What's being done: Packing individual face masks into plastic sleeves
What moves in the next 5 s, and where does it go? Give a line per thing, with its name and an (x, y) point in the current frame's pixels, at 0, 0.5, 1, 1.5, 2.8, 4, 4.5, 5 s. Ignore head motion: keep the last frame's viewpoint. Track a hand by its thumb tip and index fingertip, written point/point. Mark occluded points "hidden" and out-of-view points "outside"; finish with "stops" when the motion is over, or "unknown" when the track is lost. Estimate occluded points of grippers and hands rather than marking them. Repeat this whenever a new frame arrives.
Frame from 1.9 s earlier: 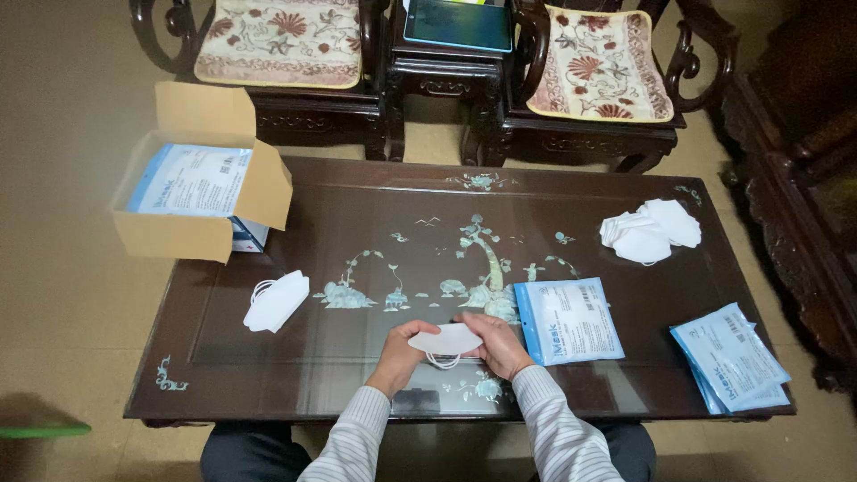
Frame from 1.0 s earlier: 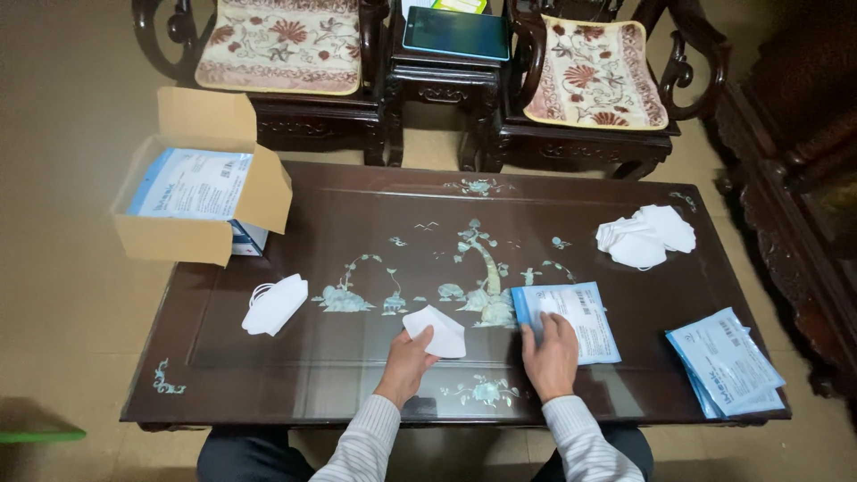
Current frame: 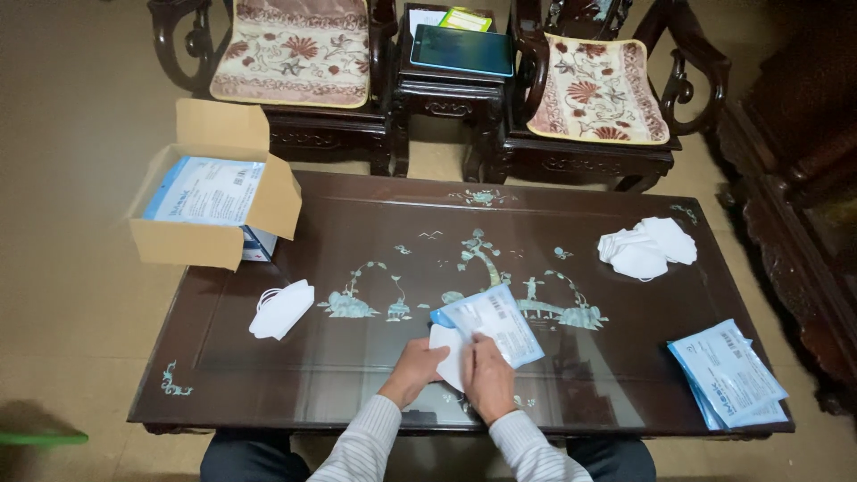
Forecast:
white folded face mask: (449, 353) (429, 344) hidden hidden hidden hidden hidden hidden
blue and white plastic sleeve: (493, 328) (467, 337) (468, 334) (468, 335) (467, 337) (557, 333) stops
left hand: (447, 351)/(454, 354) (424, 321)/(437, 332) (461, 327)/(471, 324) (461, 337)/(457, 339) (452, 338)/(455, 340) (376, 324)/(376, 316) (287, 325)/(259, 303) (300, 316)/(294, 310)
right hand: (468, 350)/(473, 349) (467, 338)/(477, 318) (470, 340)/(479, 311) (470, 340)/(480, 311) (462, 344)/(471, 312) (549, 336)/(558, 312) (548, 336)/(558, 311) (541, 333)/(555, 308)

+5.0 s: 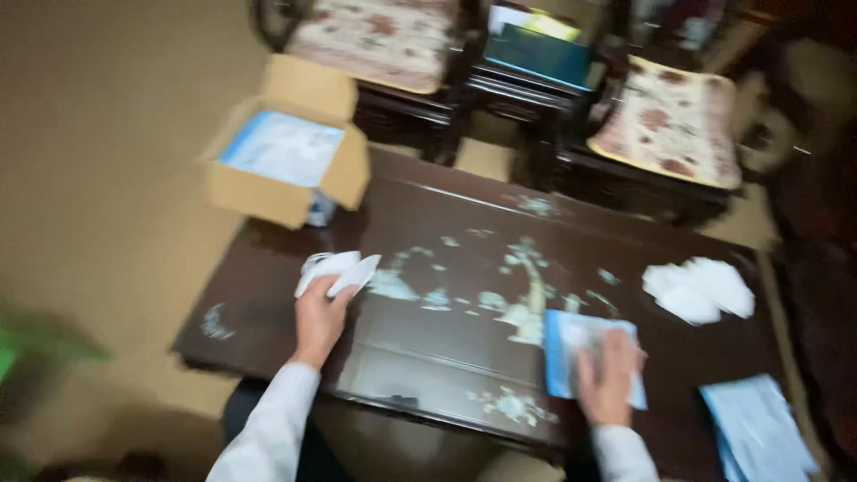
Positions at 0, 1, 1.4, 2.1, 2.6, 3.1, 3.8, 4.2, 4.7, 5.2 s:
blue and white plastic sleeve: (593, 357) (593, 357) (593, 357) (597, 360) (578, 357) (514, 349) stops
white folded face mask: (354, 276) (484, 315) (477, 342) (476, 333) (498, 351) (478, 341) hidden hidden hidden hidden
left hand: (352, 288)/(346, 281) (475, 332)/(471, 333) (465, 319)/(467, 313) (475, 327)/(466, 324) (498, 339)/(491, 339) (481, 338)/(486, 344) (505, 343)/(492, 343) (519, 341)/(506, 343) (515, 338)/(502, 338) (490, 342)/(483, 354)
right hand: (583, 356)/(602, 333) (484, 333)/(480, 334) (486, 337)/(487, 329) (555, 353)/(583, 343) (562, 357)/(564, 360) (483, 356)/(489, 356) (513, 346)/(529, 322) (515, 349)/(526, 322) (510, 350)/(522, 323) (502, 349)/(515, 323)

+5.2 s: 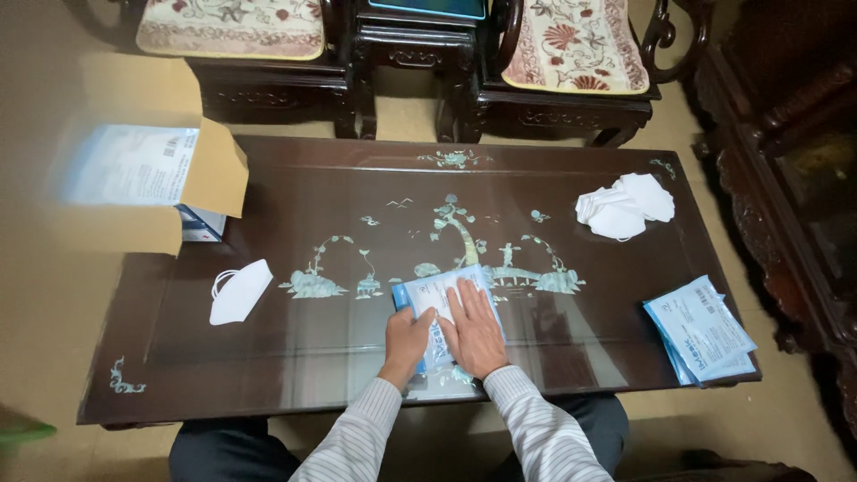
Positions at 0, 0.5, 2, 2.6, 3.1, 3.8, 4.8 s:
blue and white plastic sleeve: (447, 315) (472, 311) (538, 302) (538, 302) (538, 302) (536, 300) (460, 319)
white folded face mask: (241, 292) (241, 292) (374, 309) (414, 298) (417, 333) (413, 316) (421, 328)
left hand: (431, 313)/(427, 326) (360, 307)/(352, 302) (360, 334)/(353, 316) (406, 311)/(403, 314) (407, 327)/(409, 321) (408, 311)/(407, 310) (425, 321)/(411, 333)
right hand: (440, 319)/(448, 288) (462, 316)/(468, 289) (472, 307)/(481, 284) (424, 315)/(423, 316) (430, 319)/(427, 314) (495, 311)/(519, 293) (441, 341)/(445, 341)

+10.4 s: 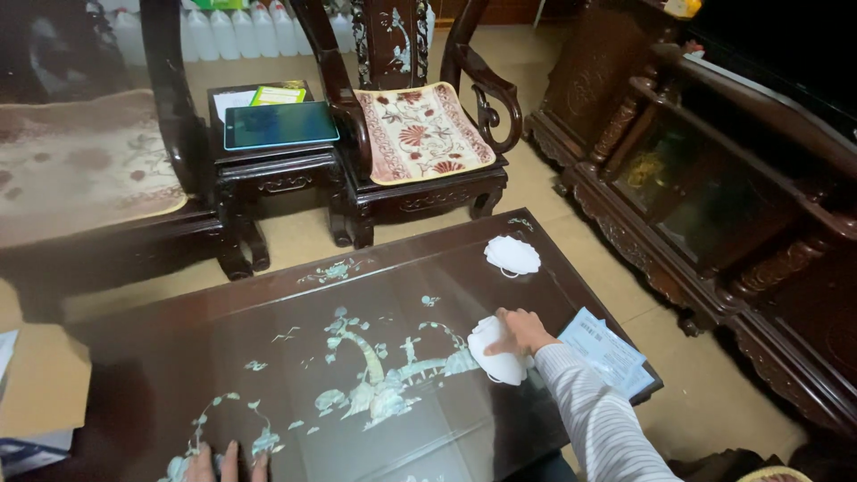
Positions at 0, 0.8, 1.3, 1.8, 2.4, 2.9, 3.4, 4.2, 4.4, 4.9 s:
stack of white face masks: (497, 348) (464, 386) (233, 438) outside outside stops
white folded face mask: hidden hidden hidden hidden outside (322, 459) (319, 428) (324, 432) (328, 453) (318, 446)
left hand: (262, 452)/(233, 443) (291, 456)/(255, 438) (225, 458)/(214, 461) outside outside (297, 468)/(308, 461) (309, 431)/(309, 436) (321, 452)/(325, 444) (320, 463)/(326, 449) (318, 441)/(321, 447)
right hand: (485, 353)/(496, 319) (452, 375)/(466, 368) (363, 427)/(379, 389) (426, 425)/(444, 388) (434, 417)/(453, 384) (345, 455)/(337, 409) (329, 441)/(332, 438) (355, 414)/(340, 435) (359, 406)/(340, 432) (363, 423)/(370, 409)

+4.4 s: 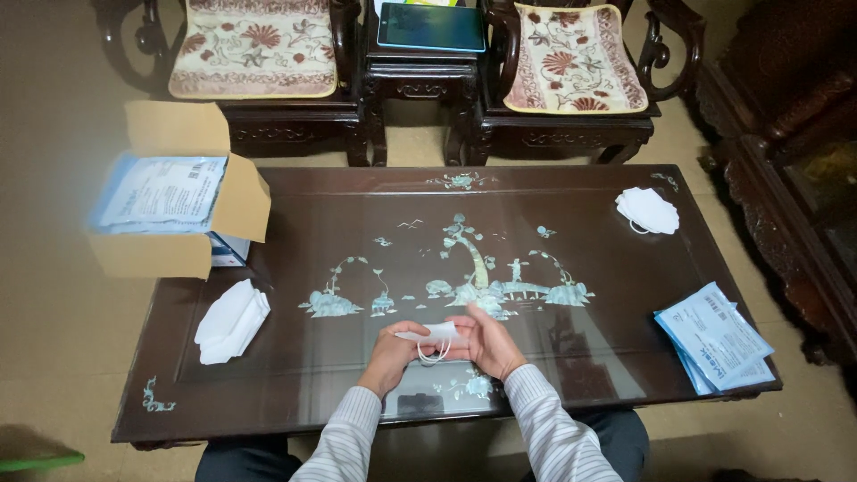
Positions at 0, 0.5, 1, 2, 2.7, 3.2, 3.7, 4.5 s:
white folded face mask: (431, 333) (418, 328) (419, 328) (433, 333) (468, 340) (419, 338) hidden hidden
blue and white plastic sleeve: (715, 333) (715, 333) (725, 326) (522, 304) (510, 318) (453, 338) stops
left hand: (421, 340)/(428, 330) (419, 323)/(420, 329) (421, 323)/(417, 319) (430, 320)/(433, 323) (465, 336)/(467, 343) (405, 309)/(431, 317) (454, 338)/(453, 331) (438, 334)/(431, 348)
right hand: (466, 304)/(444, 321) (463, 322)/(469, 313) (692, 360)/(694, 359) (492, 329)/(502, 317) (490, 337)/(493, 339) (463, 327)/(476, 302) (464, 336)/(472, 307) (450, 342)/(456, 313)

